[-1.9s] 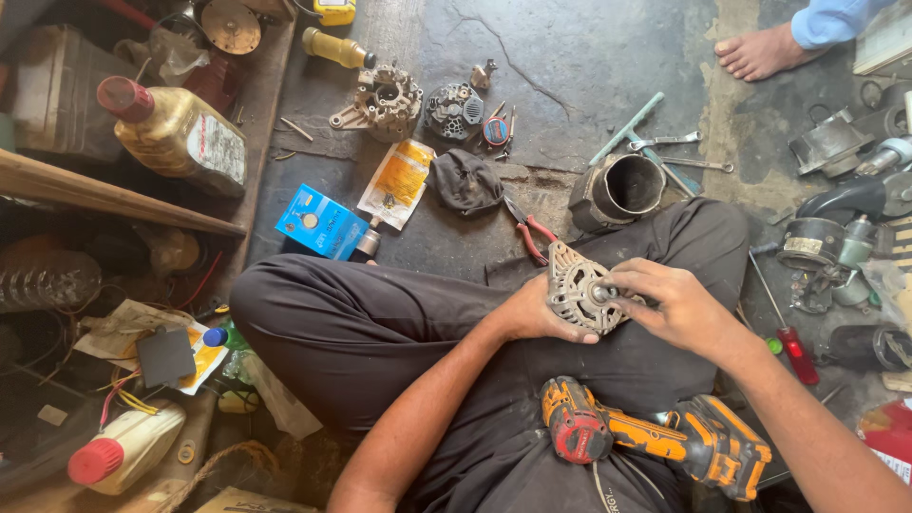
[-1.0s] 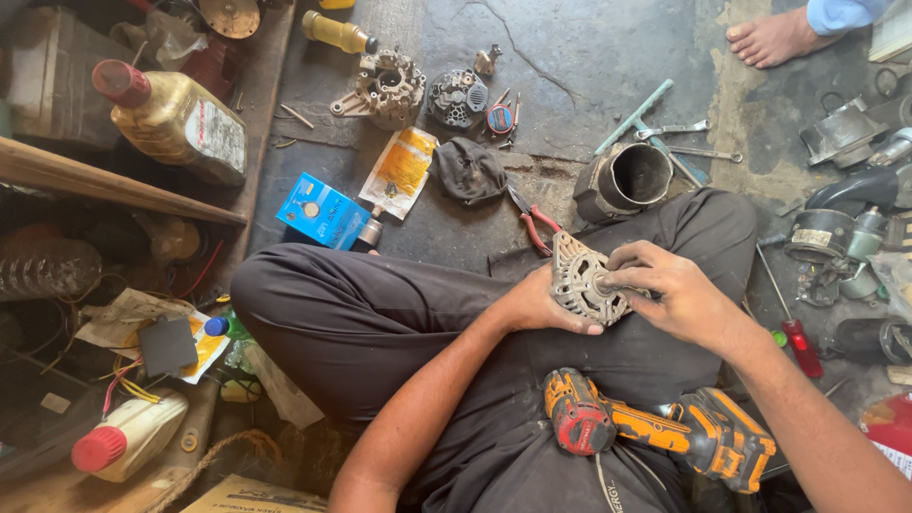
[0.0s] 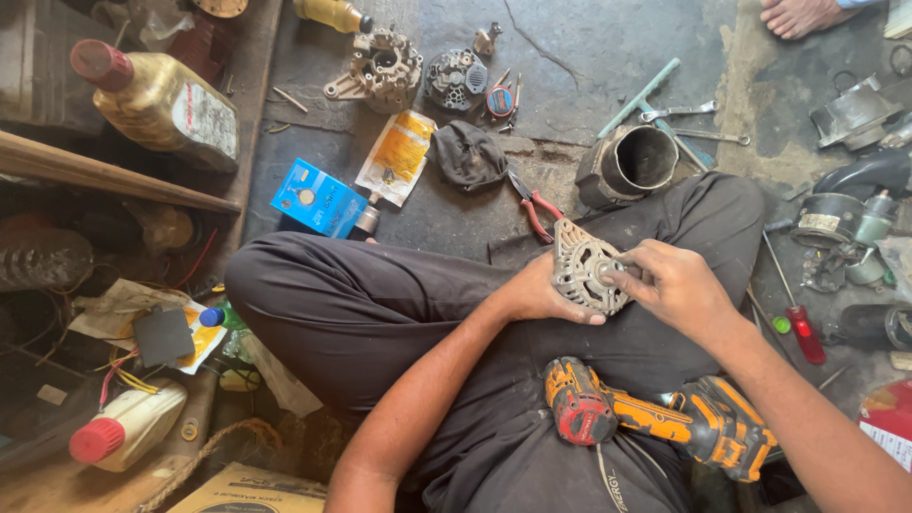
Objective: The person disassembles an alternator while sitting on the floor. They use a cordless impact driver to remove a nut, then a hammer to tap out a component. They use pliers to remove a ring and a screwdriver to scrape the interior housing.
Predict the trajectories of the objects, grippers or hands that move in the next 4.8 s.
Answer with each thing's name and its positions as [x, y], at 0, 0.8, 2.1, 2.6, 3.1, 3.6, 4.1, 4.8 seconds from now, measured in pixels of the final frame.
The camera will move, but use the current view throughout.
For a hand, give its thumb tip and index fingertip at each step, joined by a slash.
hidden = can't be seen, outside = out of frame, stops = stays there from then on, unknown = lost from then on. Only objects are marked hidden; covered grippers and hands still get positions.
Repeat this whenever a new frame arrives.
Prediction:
steel hex nut: [608, 271] [698, 347] [657, 246] [605, 269] [609, 269] [604, 260] [608, 273] [608, 273]
right hand: [610, 281]/[620, 263] [713, 377]/[712, 316] [656, 266]/[650, 225] [625, 286]/[606, 260] [611, 284]/[617, 263] [599, 260]/[624, 274] [606, 278]/[628, 271] [608, 289]/[613, 266]

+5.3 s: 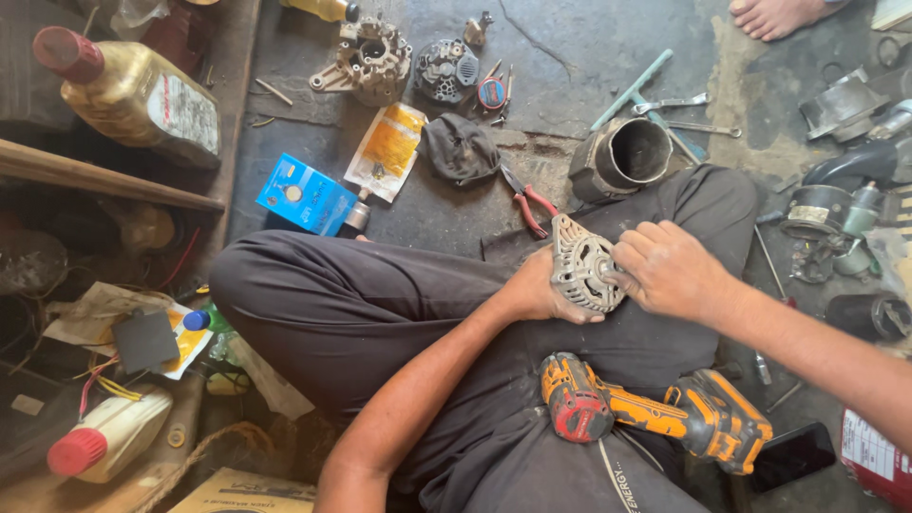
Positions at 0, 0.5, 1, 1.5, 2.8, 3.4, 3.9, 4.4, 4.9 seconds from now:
orange cordless impact driver: [643, 410] [625, 407] [702, 357] [682, 388] [654, 384] stops
chrome socket: [358, 215] [358, 215] [358, 215] [358, 215] [613, 215] [608, 262] [603, 260] [605, 260] [618, 245]
left hand: [595, 319]/[596, 253] [589, 326]/[602, 260] [588, 312]/[582, 244] [578, 285]/[578, 243] [585, 305]/[593, 246] [590, 320]/[595, 245] [589, 315]/[596, 246] [588, 319]/[597, 249] [587, 300]/[588, 244]
right hand: [610, 281]/[625, 262] [647, 437]/[617, 365] [678, 385]/[681, 354] [685, 416]/[649, 349] [624, 240]/[600, 200] [642, 273]/[600, 261] [639, 274]/[605, 253] [626, 277]/[594, 259] [643, 403]/[615, 346]

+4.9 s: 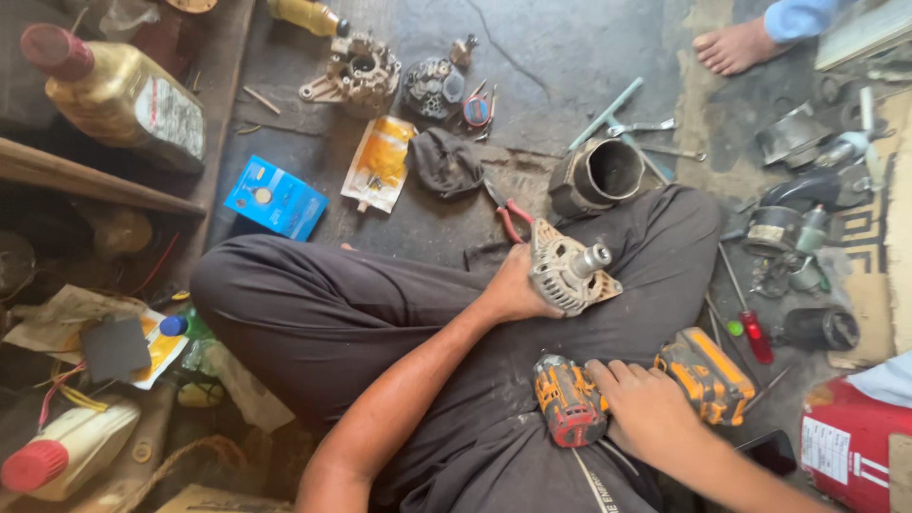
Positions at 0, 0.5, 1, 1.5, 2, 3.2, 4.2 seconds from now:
orange cordless impact driver: [634, 393] [750, 332] [692, 309] [703, 279] [680, 303] [686, 344] [688, 338]
chrome socket: [594, 258] [592, 290] [588, 295] [589, 299] [589, 293] [592, 286] [594, 297]
right hand: [617, 412]/[591, 357] [727, 356]/[724, 325] [684, 334]/[665, 282] [713, 298]/[655, 266] [690, 342]/[674, 309] [669, 362]/[650, 342] [668, 359]/[669, 333]

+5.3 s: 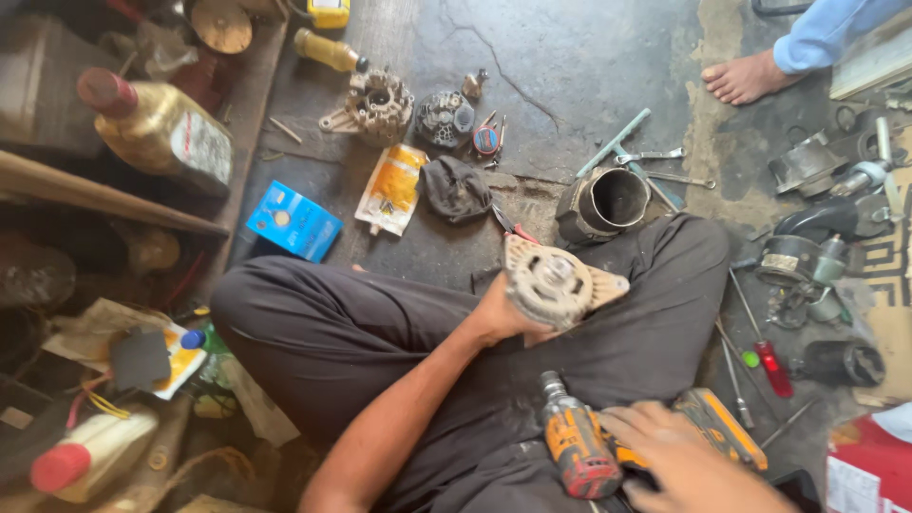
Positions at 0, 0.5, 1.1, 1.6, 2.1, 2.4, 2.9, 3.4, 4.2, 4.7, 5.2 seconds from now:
alternator front housing with rotor: [556, 285] [449, 239] [424, 248] [506, 251] [478, 258] [480, 260] [486, 258] [506, 265] [518, 274] [514, 279] [524, 287]
steel hex nut: [566, 282] hidden hidden [511, 252] [504, 255] [508, 256] [511, 254] [530, 272] [538, 278] [543, 281] [557, 285]
orange cordless impact driver: [634, 442] [612, 431] stops
wooden-handled hammer: hidden hidden [697, 460] [655, 403] [558, 273] [583, 261] [631, 239] [578, 292] [695, 304] [593, 307] [595, 278]
left hand: [556, 332]/[556, 267] [465, 282]/[461, 228] [635, 326]/[634, 275] [542, 286]/[516, 233] [501, 293]/[459, 232] [503, 296]/[459, 234] [507, 292]/[464, 228] [515, 303]/[480, 240] [526, 309]/[490, 247] [528, 311]/[493, 250] [537, 323]/[505, 254]
right hand: [627, 480]/[595, 409] [683, 195]/[687, 187] [725, 410]/[726, 396] [683, 334]/[692, 317] [601, 318]/[612, 274] [567, 326]/[574, 283] [628, 303]/[644, 267] [620, 329]/[636, 300] [624, 341]/[647, 317] [634, 328]/[659, 299] [638, 316]/[655, 298]

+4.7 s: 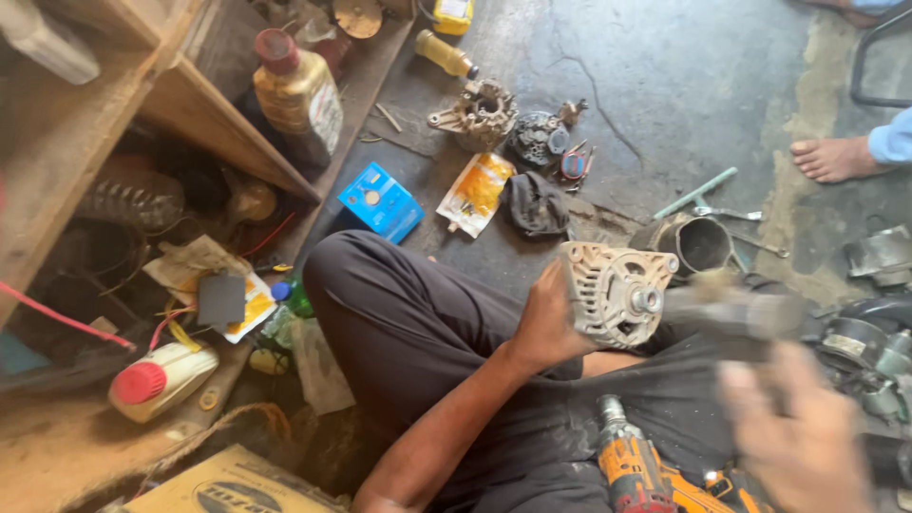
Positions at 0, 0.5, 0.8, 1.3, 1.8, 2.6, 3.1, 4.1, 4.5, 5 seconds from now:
alternator front housing with rotor: [616, 294] [626, 303] [624, 299] [638, 304] [620, 290] [600, 269] [640, 301] [610, 292] [615, 310] [700, 242]
steel hex nut: [647, 301] [663, 307] [658, 304] [667, 308] [628, 274] [618, 266] [615, 269] [610, 273] [631, 259] [671, 233]
orange cordless impact driver: [670, 480] [670, 480] [670, 480] [670, 480] [670, 480] [670, 480] [670, 480] [695, 409] [717, 416] [739, 393]
chrome socket: [611, 410] [611, 410] [611, 410] [611, 410] [611, 410] [611, 410] [611, 410] [617, 387] [620, 385] [680, 321]
wooden-handled hammer: [741, 325] [750, 297] [723, 316] [769, 317] [775, 233] [733, 254] stops
left hand: [622, 328]/[600, 261] [631, 341]/[613, 267] [631, 338]/[608, 266] [635, 357]/[619, 267] [617, 342]/[615, 281] [623, 313]/[598, 249] [650, 329]/[638, 286] [622, 333]/[617, 293] [609, 309]/[634, 307] [679, 244]/[727, 247]
right hand: [736, 364]/[765, 342] [741, 354]/[758, 340] [722, 365]/[736, 338] [697, 364]/[715, 331] [759, 283]/[781, 256] [717, 265]/[719, 245] [666, 310]/[674, 282] [671, 425]/[672, 401] [694, 416]/[711, 423] [734, 403]/[710, 376]

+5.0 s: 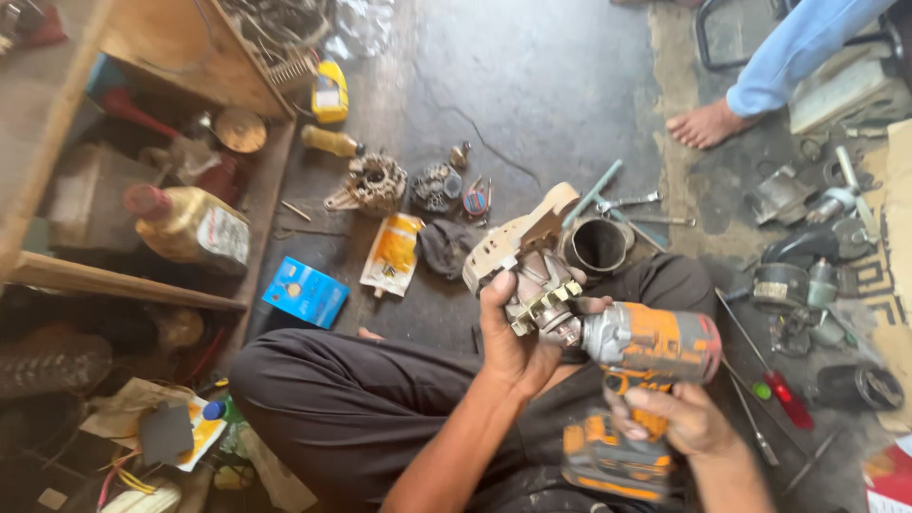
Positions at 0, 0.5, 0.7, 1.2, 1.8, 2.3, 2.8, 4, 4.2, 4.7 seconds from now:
alternator front housing with rotor: [527, 264] [539, 268] [581, 299] [528, 301] [550, 330] [531, 341] [525, 347] [519, 352] [520, 349] [512, 348]
steel hex nut: [506, 261] [496, 220] [531, 246] [489, 278] hidden hidden hidden hidden hidden hidden
orange cordless impact driver: [641, 385] [629, 384] [626, 406] [674, 402] [721, 385] [659, 399] [630, 387] [624, 398] stops
chrome socket: [570, 331] [596, 334] [607, 336] [638, 340] [607, 327] [579, 345] [563, 344] [558, 353] stops
left hand: [503, 273]/[558, 259] [524, 301]/[580, 261] [560, 354]/[600, 284] [532, 404]/[501, 259] [537, 345]/[532, 288] [519, 353]/[513, 308] [540, 371]/[517, 318] [533, 387]/[529, 343] [528, 384]/[522, 335] [526, 380]/[520, 344]
right hand: [639, 397]/[615, 374] [611, 388]/[590, 366] [599, 422]/[576, 378] [667, 418]/[639, 388] [689, 416]/[679, 371] [642, 420]/[620, 419] [632, 395]/[609, 392] [632, 401]/[611, 396] stops

